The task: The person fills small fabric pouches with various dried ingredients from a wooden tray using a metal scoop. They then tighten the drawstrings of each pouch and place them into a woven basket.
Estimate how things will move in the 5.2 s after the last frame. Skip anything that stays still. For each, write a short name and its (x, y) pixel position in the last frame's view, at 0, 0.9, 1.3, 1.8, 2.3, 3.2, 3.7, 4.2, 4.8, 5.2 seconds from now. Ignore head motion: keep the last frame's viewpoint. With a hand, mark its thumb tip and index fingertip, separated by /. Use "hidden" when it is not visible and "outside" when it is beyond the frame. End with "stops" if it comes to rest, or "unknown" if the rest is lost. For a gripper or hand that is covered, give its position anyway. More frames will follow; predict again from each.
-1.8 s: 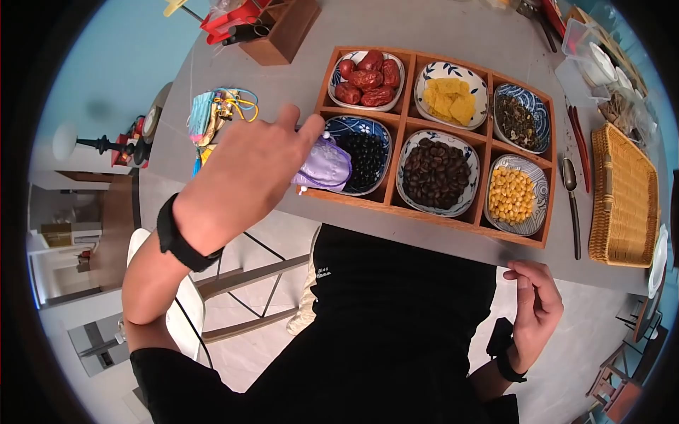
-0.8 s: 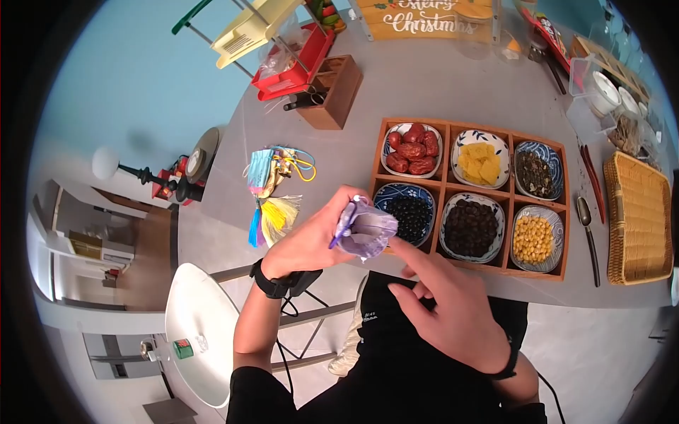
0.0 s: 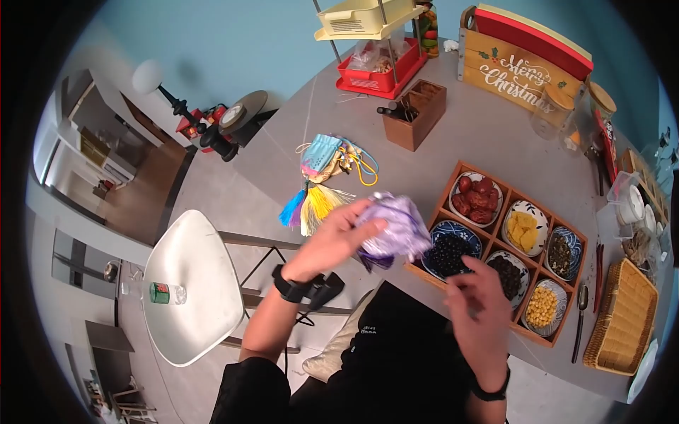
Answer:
lavender drawstring pouch: (394, 229) (362, 172) (365, 264) (397, 309) (401, 323) (398, 343) (389, 296) (391, 337) (405, 347) (434, 345)
metal scoop with black handle: (580, 319) (580, 319) (580, 319) (580, 319) (580, 319) (580, 319) (580, 319) (579, 318) (607, 328) (516, 291)
wooden compartment tray with bowls: (513, 252) (513, 252) (513, 252) (513, 252) (513, 252) (513, 252) (513, 252) (522, 268) stops
left hand: (384, 225)/(393, 210) (350, 184)/(346, 176) (327, 244)/(340, 248) (392, 317)/(396, 272) (394, 356)/(416, 306) (386, 367)/(416, 334) (394, 317)/(399, 286) (398, 347)/(402, 318) (411, 349)/(418, 324) (414, 341)/(434, 319)
right hand: (453, 291)/(464, 268) (580, 350)/(588, 334) (436, 335)/(430, 313) (410, 328)/(417, 321) (399, 372)/(404, 339) (408, 376)/(411, 358) (560, 338)/(572, 324) (582, 337)/(587, 325) (602, 365)/(605, 360) (533, 313)/(538, 299)

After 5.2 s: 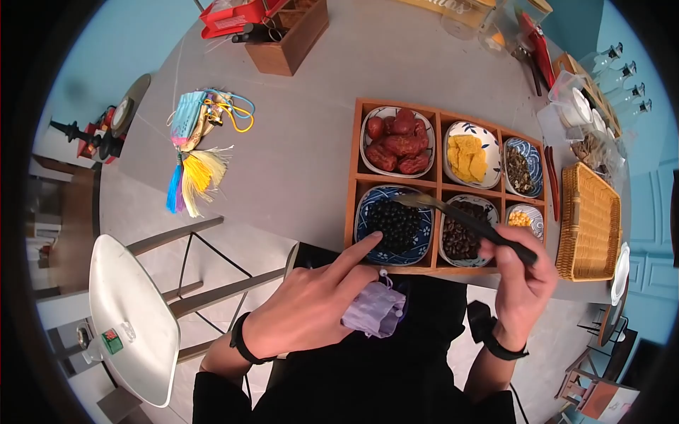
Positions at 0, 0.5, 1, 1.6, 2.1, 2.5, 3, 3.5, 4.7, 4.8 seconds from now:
lavender drawstring pouch: (375, 311) (382, 303) (362, 309) (351, 281) (349, 296) (369, 299) (371, 299) (339, 287) (370, 306) (370, 305)
metal scoop with black handle: (463, 218) (454, 236) (446, 242) (471, 258) (473, 244) (445, 227) (444, 244) (452, 234) (446, 224) (444, 238)
left hand: (349, 310)/(362, 280) (338, 304)/(361, 277) (362, 319)/(363, 275) (359, 313)/(354, 254) (350, 323)/(352, 266) (358, 311)/(369, 274) (357, 307)/(368, 274) (344, 324)/(343, 256) (352, 309)/(368, 278) (352, 308)/(368, 278)
right hand: (494, 248)/(498, 228) (479, 251)/(480, 239) (492, 241)/(481, 240) (548, 255)/(531, 251) (514, 271)/(512, 255) (479, 248)/(473, 227) (477, 243)/(472, 238) (512, 231)/(496, 232) (485, 240)/(475, 225) (481, 246)/(471, 235)

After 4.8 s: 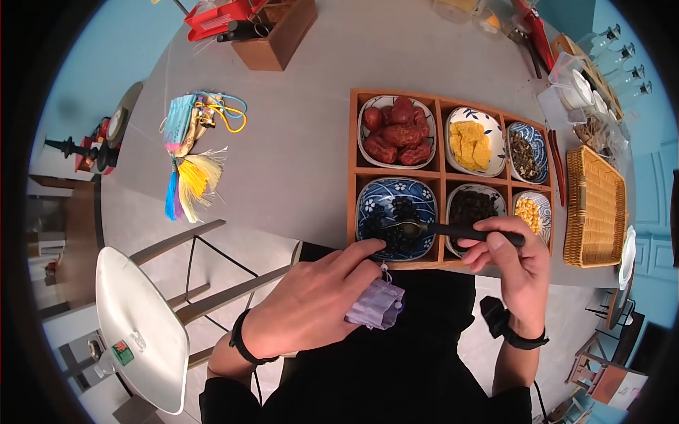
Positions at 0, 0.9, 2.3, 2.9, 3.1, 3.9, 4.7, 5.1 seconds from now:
lavender drawstring pouch: (377, 304) (347, 275) (363, 285) (348, 262) (346, 279) (377, 306) (350, 280) (285, 272)
metal scoop with black handle: (450, 230) (455, 275) (443, 228) (448, 272) (482, 219) (438, 235) (447, 288) (576, 213)
left hand: (359, 307)/(373, 276) (362, 302)/(349, 245) (356, 304)/(366, 263) (367, 286)/(346, 223) (354, 302)/(348, 250) (364, 317)/(374, 281) (362, 300)/(352, 249) (327, 308)/(308, 249)
right hand: (489, 238)/(478, 226) (531, 273)/(523, 255) (492, 218)/(473, 222) (531, 288)/(513, 279) (550, 247)/(531, 232) (488, 226)/(471, 225) (533, 307)/(513, 288) (598, 256)/(593, 241)

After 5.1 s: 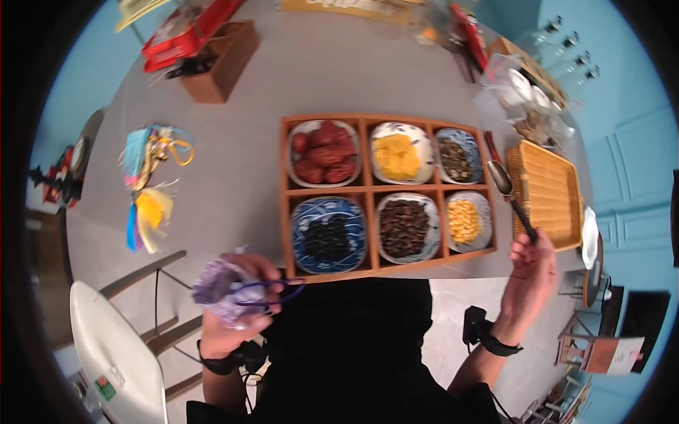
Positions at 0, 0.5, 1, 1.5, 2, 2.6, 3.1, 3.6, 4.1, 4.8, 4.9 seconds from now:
lavender drawstring pouch: (230, 289) (253, 255) (385, 104) (363, 59) (339, 58) (376, 56) (352, 81) (403, 10) (503, 57) (619, 180) (606, 198)
metal scoop with black handle: (515, 205) (497, 189) (491, 205) stops
left hand: (270, 319)/(250, 267) (302, 314)/(266, 226) (424, 166)/(386, 65) (332, 10)/(352, 10) outside (320, 54)/(327, 54) (206, 35)/(217, 53) unknown
right hand: (545, 242)/(538, 229) (512, 234)/(512, 229) (414, 123)/(419, 132) (429, 69)/(423, 71) (409, 26)/(402, 54) (446, 24)/(434, 45) (483, 36)/(462, 12) unknown

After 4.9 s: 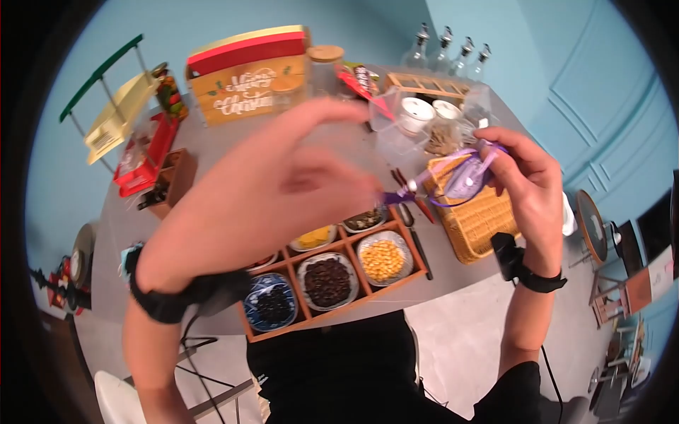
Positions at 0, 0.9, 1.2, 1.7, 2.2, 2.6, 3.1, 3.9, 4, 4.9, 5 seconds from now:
lavender drawstring pouch: (465, 178) (447, 182) (441, 178) stops
light blue drawstring pouch: (128, 260) (128, 260) (128, 260) (128, 260) (130, 263) (117, 263) (202, 324) (230, 349) (241, 357) (263, 366) (267, 370)
wooden compartment tray with bowls: (321, 250) (321, 250) (315, 254) (315, 245) (302, 248) stops
left hand: (349, 201)/(366, 138) (223, 321)/(219, 298) (273, 341)/(226, 292) (255, 328)/(218, 287) (126, 276)/(122, 275) (109, 283)/(108, 281) (163, 333)/(163, 331) (238, 362)/(212, 321) (245, 376)/(230, 335) (269, 385)/(265, 351) (270, 382)/(258, 350)
right hand: (488, 152)/(478, 136) (445, 166)/(448, 165) (463, 209)/(469, 209) (418, 251)/(411, 253) (444, 254)/(443, 243) (440, 266)/(438, 255) (236, 353)/(213, 323) (228, 372)/(225, 352) (251, 383)/(241, 362) (286, 381)/(267, 367) (338, 336)/(334, 323)

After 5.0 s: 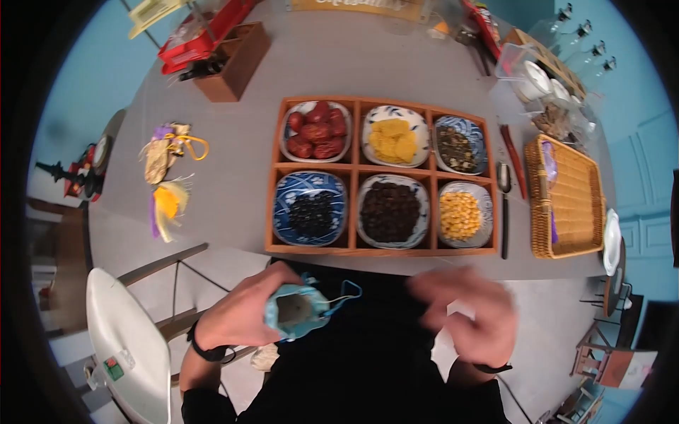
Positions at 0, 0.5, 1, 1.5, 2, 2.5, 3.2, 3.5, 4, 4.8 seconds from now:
light blue drawstring pouch: (297, 311) (320, 315) (380, 308) (390, 289) (352, 261) (362, 254) (392, 298) (374, 294) (362, 245) (382, 290)
metal scoop with black handle: (505, 205) (512, 207) (475, 226) (437, 219) (463, 217) (462, 247) (438, 218) (441, 214) (486, 201) (434, 191)
left hand: (298, 329)/(297, 287) (314, 320)/(323, 283) (355, 317)/(372, 277) (365, 298)/(377, 258) (342, 290)/(342, 233) (351, 287)/(360, 228) (365, 307)/(373, 272) (361, 312)/(379, 260) (363, 287)/(356, 231) (357, 310)/(374, 266)
right hand: (432, 311)/(430, 292) (520, 239)/(523, 242) (524, 254)/(519, 239) (479, 220)/(467, 217) (529, 220)/(511, 217) (534, 293)/(524, 267) (483, 207)/(469, 210) (491, 204)/(475, 206) (559, 199)/(536, 194) (479, 202)/(464, 190)

